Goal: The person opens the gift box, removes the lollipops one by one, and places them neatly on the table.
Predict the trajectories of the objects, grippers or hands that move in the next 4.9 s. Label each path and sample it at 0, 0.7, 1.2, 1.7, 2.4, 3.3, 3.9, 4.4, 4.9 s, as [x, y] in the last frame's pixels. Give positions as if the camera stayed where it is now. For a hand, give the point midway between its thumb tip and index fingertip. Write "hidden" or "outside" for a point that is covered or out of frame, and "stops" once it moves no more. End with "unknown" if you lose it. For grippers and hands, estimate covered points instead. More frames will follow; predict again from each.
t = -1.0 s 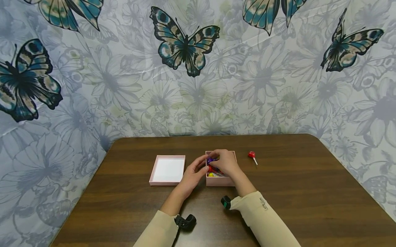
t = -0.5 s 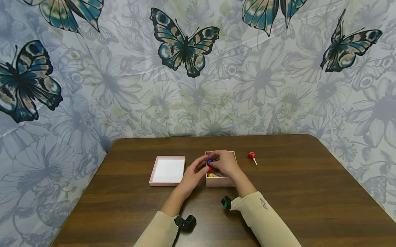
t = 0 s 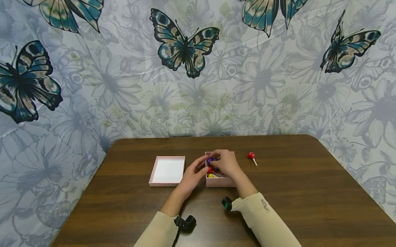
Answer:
purple lollipop: [210, 161] [216, 152] [230, 144] [247, 142] [257, 145] [264, 150] [263, 152] stops
right hand: [209, 161] [216, 152] [229, 143] [247, 141] [258, 144] [266, 149] [265, 150] stops

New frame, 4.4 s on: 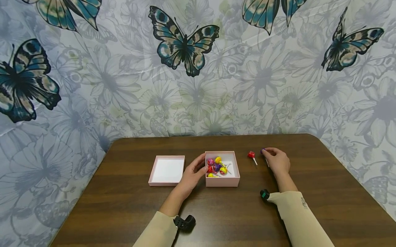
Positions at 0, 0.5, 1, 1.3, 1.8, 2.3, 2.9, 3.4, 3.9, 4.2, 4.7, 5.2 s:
right hand: [265, 150] [264, 151] [264, 150] [264, 151] [266, 150] [269, 149] [262, 137] [251, 136] [236, 141] [227, 149] [217, 159] [212, 169]

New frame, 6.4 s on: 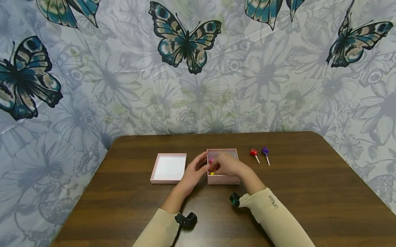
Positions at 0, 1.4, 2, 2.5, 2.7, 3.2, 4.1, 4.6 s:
yellow lollipop: [212, 174] [213, 173] [213, 167] [214, 160] [215, 157] [220, 151] [234, 142] [250, 135]
right hand: [212, 175] [212, 175] [212, 169] [214, 162] [216, 158] [220, 153] [236, 142] [252, 136]

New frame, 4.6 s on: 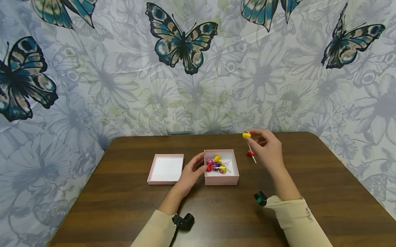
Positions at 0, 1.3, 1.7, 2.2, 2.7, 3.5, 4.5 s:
yellow lollipop: [247, 136] [274, 134] [275, 136] [277, 142] [277, 147] [274, 151] [274, 151]
right hand: [249, 136] [276, 134] [278, 136] [280, 142] [280, 146] [277, 151] [277, 151]

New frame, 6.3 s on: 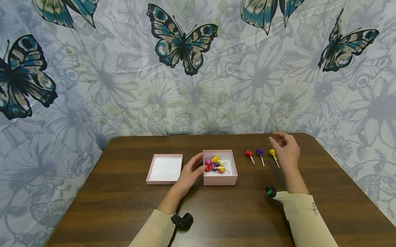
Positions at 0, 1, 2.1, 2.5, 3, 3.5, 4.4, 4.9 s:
right hand: [273, 136] [252, 136] [221, 148] [214, 153] [209, 160] [208, 163] [206, 168] [206, 170]

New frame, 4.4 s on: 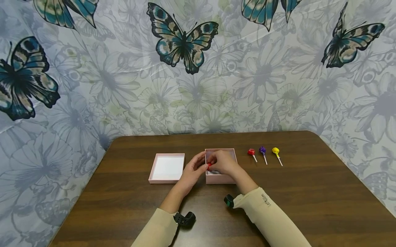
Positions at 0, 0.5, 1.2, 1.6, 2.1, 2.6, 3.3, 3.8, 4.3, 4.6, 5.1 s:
red lollipop: [209, 166] [209, 165] [209, 164] [210, 160] [214, 154] [220, 152] [233, 150] [247, 148] [263, 145] [274, 143] [281, 143]
right hand: [208, 167] [208, 169] [207, 168] [208, 162] [213, 156] [220, 153] [234, 151] [248, 149] [264, 145] [276, 143] [283, 143]

